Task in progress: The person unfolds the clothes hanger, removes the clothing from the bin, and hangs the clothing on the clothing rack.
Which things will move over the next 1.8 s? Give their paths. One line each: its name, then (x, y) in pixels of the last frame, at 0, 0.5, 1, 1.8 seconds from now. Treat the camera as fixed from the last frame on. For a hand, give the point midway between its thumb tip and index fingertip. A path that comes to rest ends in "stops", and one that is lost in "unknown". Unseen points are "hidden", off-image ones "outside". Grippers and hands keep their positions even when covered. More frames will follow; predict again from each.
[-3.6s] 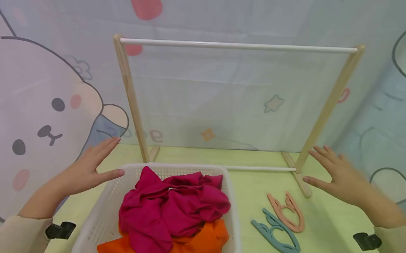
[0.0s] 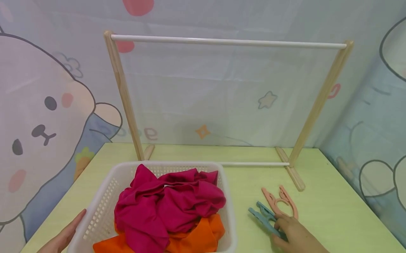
teal folding clothes hanger: (270, 223) (273, 213) (277, 201) (265, 166)
right hand: (266, 227) (270, 214) (274, 200) (263, 164)

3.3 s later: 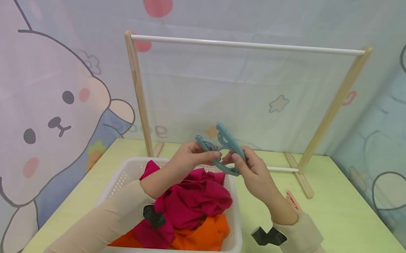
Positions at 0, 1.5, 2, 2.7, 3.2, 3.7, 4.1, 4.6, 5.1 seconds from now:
teal folding clothes hanger: hidden (221, 172) (214, 165) (212, 156) (212, 161) (210, 160) (209, 165) (212, 165) (209, 163)

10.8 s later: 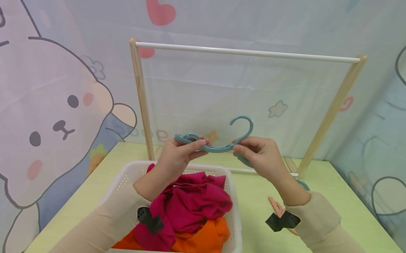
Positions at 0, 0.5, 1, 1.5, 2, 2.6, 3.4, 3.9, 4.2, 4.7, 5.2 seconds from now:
teal folding clothes hanger: (232, 146) (233, 143) (236, 144) (239, 150) (238, 153) (240, 154) (244, 151) (251, 147) (253, 144) (254, 139) (252, 140)
left hand: (201, 141) (203, 141) (204, 143) (209, 156) (209, 162) (208, 155) (195, 141) (189, 138) (187, 136) (184, 136) (181, 134)
right hand: (230, 147) (232, 143) (235, 144) (238, 149) (236, 154) (235, 157) (240, 154) (245, 150) (247, 148) (249, 144) (245, 144)

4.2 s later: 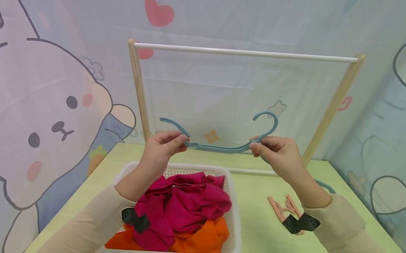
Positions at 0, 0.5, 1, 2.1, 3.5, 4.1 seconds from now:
teal folding clothes hanger: (252, 143) (253, 139) (251, 140) (270, 149) (264, 166) (262, 160)
magenta shirt: (179, 207) (179, 207) (179, 207) (179, 207) (174, 202) (173, 201)
left hand: (186, 136) (183, 136) (180, 134) (155, 166) (151, 161) (164, 152)
right hand: (246, 148) (247, 144) (244, 144) (260, 155) (253, 166) (250, 161)

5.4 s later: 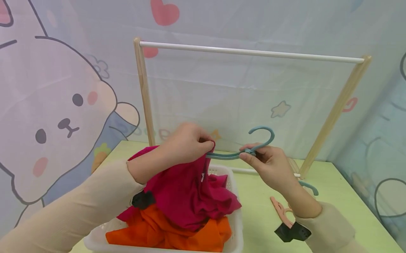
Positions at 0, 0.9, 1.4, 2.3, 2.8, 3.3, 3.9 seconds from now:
teal folding clothes hanger: (246, 152) (240, 153) (237, 152) (229, 145) (215, 129) (209, 129) (196, 130)
magenta shirt: (183, 188) (185, 185) (184, 188) (185, 186) (181, 178) (180, 178) (175, 178)
left hand: (212, 148) (208, 158) (209, 158) (213, 152) (201, 140) (195, 140) (185, 142)
right hand: (235, 154) (231, 153) (228, 153) (228, 141) (233, 186) (226, 208) (229, 206)

